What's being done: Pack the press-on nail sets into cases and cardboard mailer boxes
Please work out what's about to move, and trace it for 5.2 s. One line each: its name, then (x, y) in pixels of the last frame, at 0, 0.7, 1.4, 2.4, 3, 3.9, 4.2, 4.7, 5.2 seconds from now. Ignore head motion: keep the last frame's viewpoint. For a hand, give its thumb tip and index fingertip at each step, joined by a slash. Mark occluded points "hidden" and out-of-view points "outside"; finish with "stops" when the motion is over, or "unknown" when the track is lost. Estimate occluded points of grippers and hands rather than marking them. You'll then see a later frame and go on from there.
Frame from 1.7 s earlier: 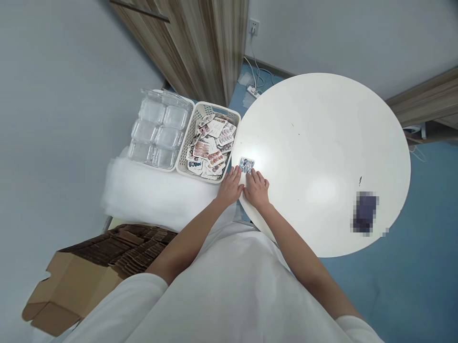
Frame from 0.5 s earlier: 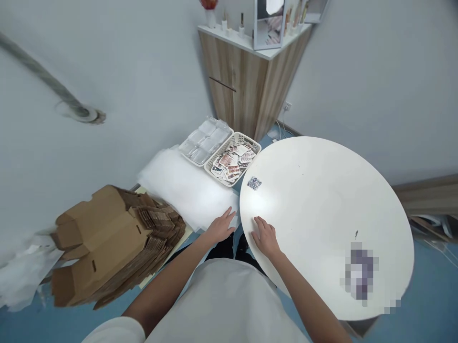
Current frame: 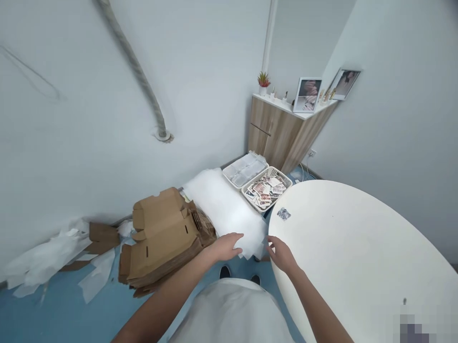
clear hinged plastic case: hidden hidden (247, 175) (245, 179) (268, 236) (358, 317) (365, 316) (361, 312) (361, 310)
left hand: (242, 253)/(245, 237) (238, 196)/(238, 189) (244, 178)/(244, 172) (244, 181)/(242, 175) (264, 239)/(262, 226) (350, 312)/(341, 302) (358, 316)/(347, 306) (354, 301)/(349, 294) (349, 305)/(339, 300)
right hand: (269, 248)/(265, 239) (251, 201)/(251, 197) (248, 179)/(253, 178) (246, 187)/(253, 181) (277, 244)/(281, 238) (373, 340)/(368, 324) (363, 334)/(362, 324) (378, 334)/(367, 313) (379, 330)/(377, 318)

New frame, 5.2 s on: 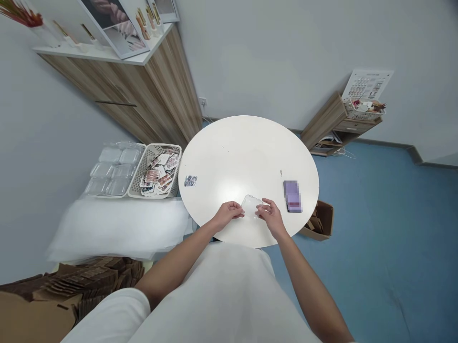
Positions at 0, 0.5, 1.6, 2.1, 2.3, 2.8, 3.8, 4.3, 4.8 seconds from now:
clear hinged plastic case: (251, 206) (251, 210) (255, 213) (257, 213) (258, 211) (256, 206) (250, 204) (250, 202) (250, 199)
left hand: (244, 210)/(241, 211) (245, 228)/(243, 195) (251, 228)/(250, 202) (254, 229)/(253, 202) (254, 226)/(252, 200) (250, 223)/(248, 209) (243, 215)/(243, 207) stops
right hand: (260, 209)/(262, 200) (262, 209)/(260, 202) (261, 227)/(260, 204) (264, 228)/(263, 205) (264, 223)/(263, 203) (264, 193)/(259, 201) (256, 217)/(255, 208) (256, 218)/(256, 208) (257, 213)/(256, 207)

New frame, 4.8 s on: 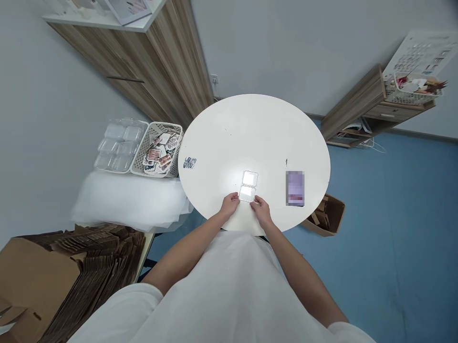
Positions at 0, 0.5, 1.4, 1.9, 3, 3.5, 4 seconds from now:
card of dark blue press-on nails: (190, 163) (190, 163) (190, 163) (189, 163) (192, 164) (194, 169) (219, 185)
left hand: (240, 201)/(238, 194) (239, 199)/(238, 193) (184, 178)/(186, 170) (179, 166)/(186, 160) (184, 171)/(189, 160) (187, 176)/(192, 164) (211, 193)/(217, 177)
right hand: (253, 203)/(255, 195) (253, 201)/(255, 194) (210, 187)/(210, 180) (194, 172)/(199, 163) (197, 171)/(199, 161) (198, 177)/(203, 163) (223, 194)/(226, 177)

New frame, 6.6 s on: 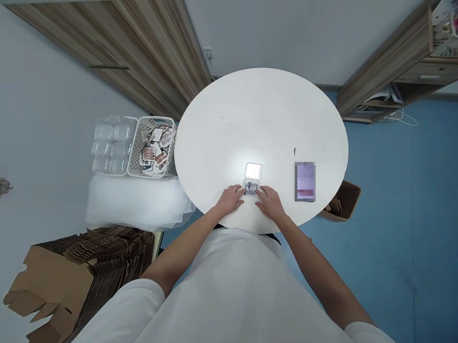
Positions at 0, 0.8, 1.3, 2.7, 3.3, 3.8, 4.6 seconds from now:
card of dark blue press-on nails: (251, 189) (248, 198) (235, 211) (233, 227) (226, 229) (240, 215) (233, 199)
clear hinged plastic case: (252, 180) (249, 189) (239, 198) (238, 220) (231, 222) (243, 211) (235, 198)
left hand: (243, 202)/(247, 192) (243, 194)/(241, 190) (230, 200)/(234, 196) (225, 206)/(233, 208) (224, 226)/(230, 212) (234, 217)/(236, 208) (233, 207)/(229, 193)
right hand: (258, 203)/(254, 192) (259, 202)/(259, 188) (251, 215)/(255, 198) (254, 216)/(251, 207) (242, 229)/(247, 214) (251, 217)/(258, 205) (243, 206)/(251, 186)

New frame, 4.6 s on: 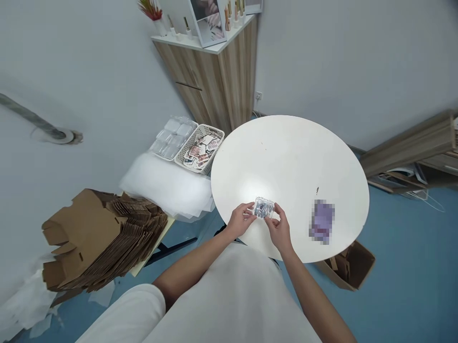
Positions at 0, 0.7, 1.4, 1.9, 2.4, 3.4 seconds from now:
card of dark blue press-on nails: (263, 208) (226, 177) (223, 169) (222, 164) stops
clear hinged plastic case: (263, 208) (226, 177) (223, 168) (223, 163) stops
left hand: (257, 216)/(256, 203) (220, 182)/(221, 173) (220, 177)/(217, 167) (220, 176)/(218, 165) (221, 175)/(217, 165) (200, 203)/(194, 196)
right hand: (267, 218)/(276, 204) (227, 183)/(236, 174) (222, 175)/(232, 168) (221, 170)/(224, 167) unknown

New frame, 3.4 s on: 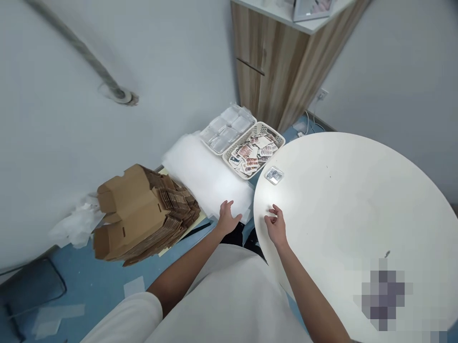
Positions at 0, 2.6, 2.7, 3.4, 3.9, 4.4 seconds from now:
white foam wrapping sheet: (206, 178) (202, 175) (203, 175) (210, 177) (298, 216) (319, 225)
right hand: (267, 217)/(272, 206) (212, 187)/(209, 181) (214, 186)/(209, 183) (237, 186)/(228, 170) (346, 251)/(364, 231) (346, 266)/(351, 253)

